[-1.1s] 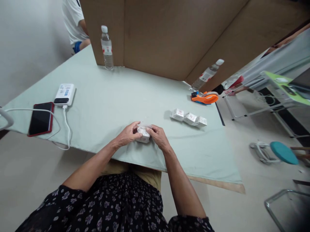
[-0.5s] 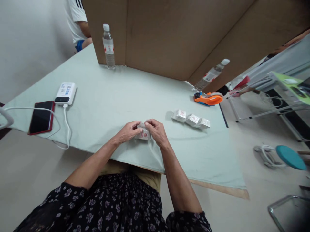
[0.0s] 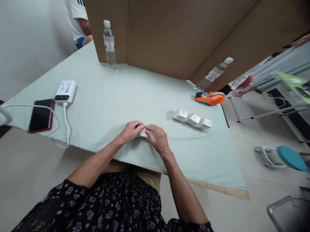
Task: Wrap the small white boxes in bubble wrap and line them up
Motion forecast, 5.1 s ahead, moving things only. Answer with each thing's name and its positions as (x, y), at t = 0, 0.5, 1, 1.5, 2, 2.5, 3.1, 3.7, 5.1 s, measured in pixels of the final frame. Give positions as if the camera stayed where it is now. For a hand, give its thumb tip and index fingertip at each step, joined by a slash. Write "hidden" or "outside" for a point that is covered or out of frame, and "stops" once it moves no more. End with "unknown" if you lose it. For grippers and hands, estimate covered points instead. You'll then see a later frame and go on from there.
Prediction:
small white box in bubble wrap: (143, 132) (142, 131) (147, 128) (168, 111) stops
left hand: (143, 126)/(144, 129) (141, 125)/(145, 127) (144, 132)/(146, 126) (166, 113)/(168, 109) (157, 117)/(157, 105) (88, 177)/(85, 179) (78, 189)/(73, 195) (85, 184)/(85, 183) (128, 170)/(127, 172)
right hand: (146, 130)/(143, 127) (144, 133)/(142, 127) (162, 136)/(163, 127) (176, 150)/(175, 145) (174, 150)/(173, 145) (167, 147)/(165, 143) (163, 149)/(161, 145) (158, 153)/(159, 147) (164, 150)/(163, 147)

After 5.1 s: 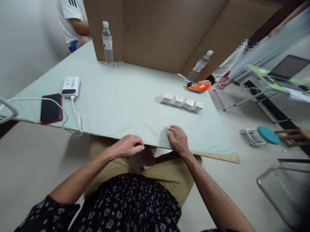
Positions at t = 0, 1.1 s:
small white box in bubble wrap: (167, 99) (156, 111)
left hand: (142, 146)/(141, 149) (156, 112)/(152, 108)
right hand: (170, 130)/(168, 129) (165, 114)/(161, 112)

